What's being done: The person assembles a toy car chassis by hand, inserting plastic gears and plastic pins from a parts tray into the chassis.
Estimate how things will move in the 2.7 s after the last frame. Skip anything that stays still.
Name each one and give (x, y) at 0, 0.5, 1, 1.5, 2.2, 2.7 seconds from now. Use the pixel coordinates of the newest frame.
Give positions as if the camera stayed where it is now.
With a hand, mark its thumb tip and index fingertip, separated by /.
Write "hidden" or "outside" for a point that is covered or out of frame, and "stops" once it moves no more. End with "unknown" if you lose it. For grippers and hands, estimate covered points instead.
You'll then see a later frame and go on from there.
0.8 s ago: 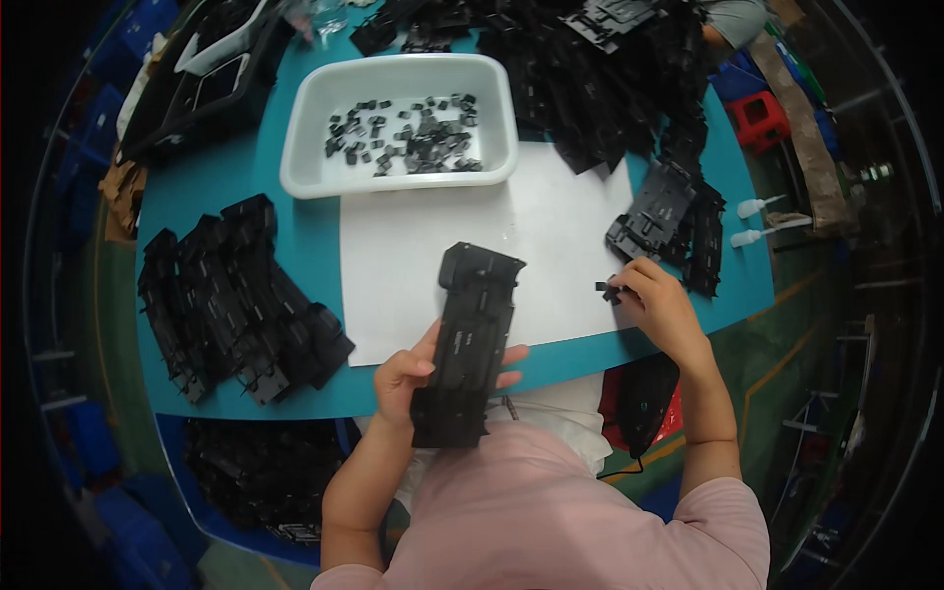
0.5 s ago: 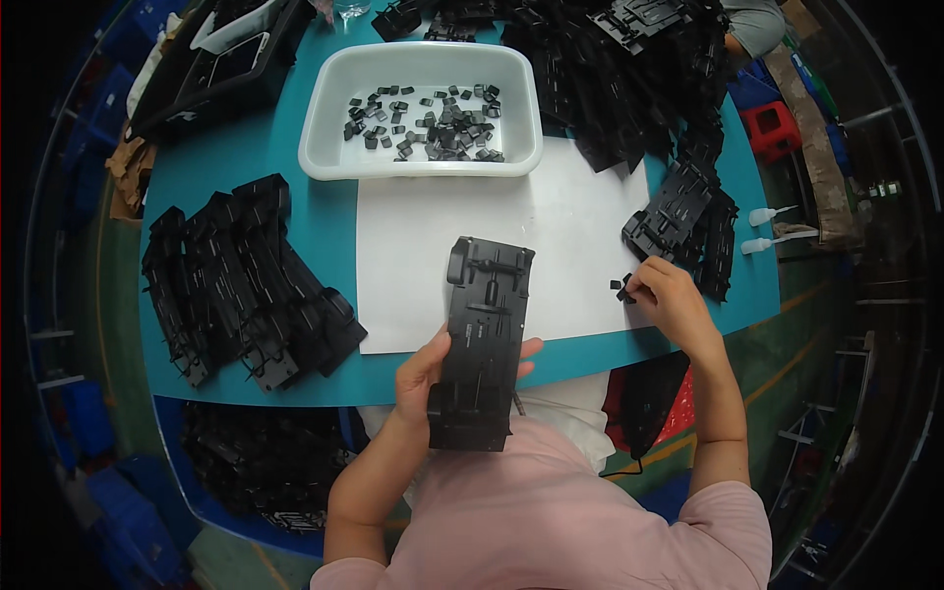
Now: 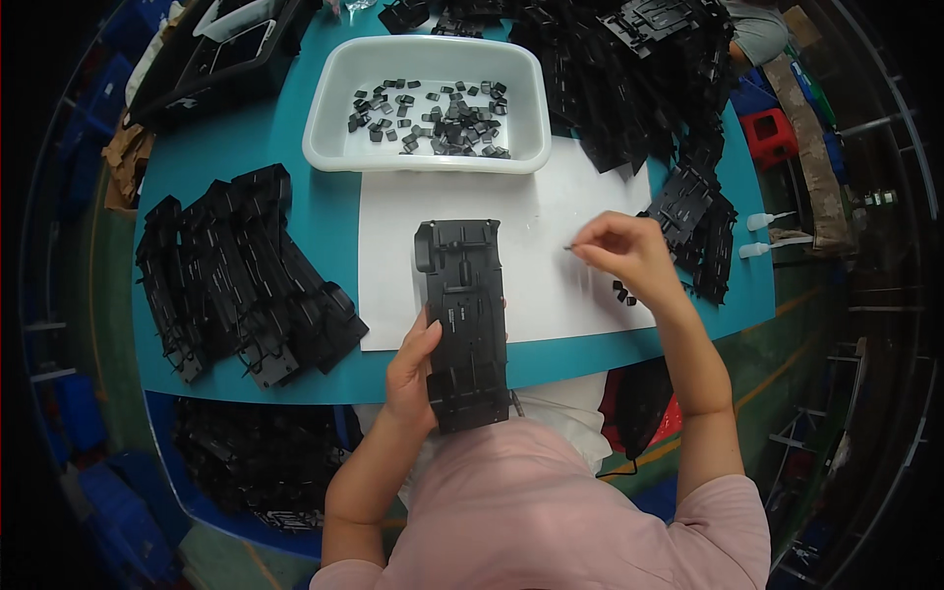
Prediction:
small black plastic part: (568, 246) (537, 229) stops
right hand: (581, 251)/(580, 244) (550, 230)/(549, 227) stops

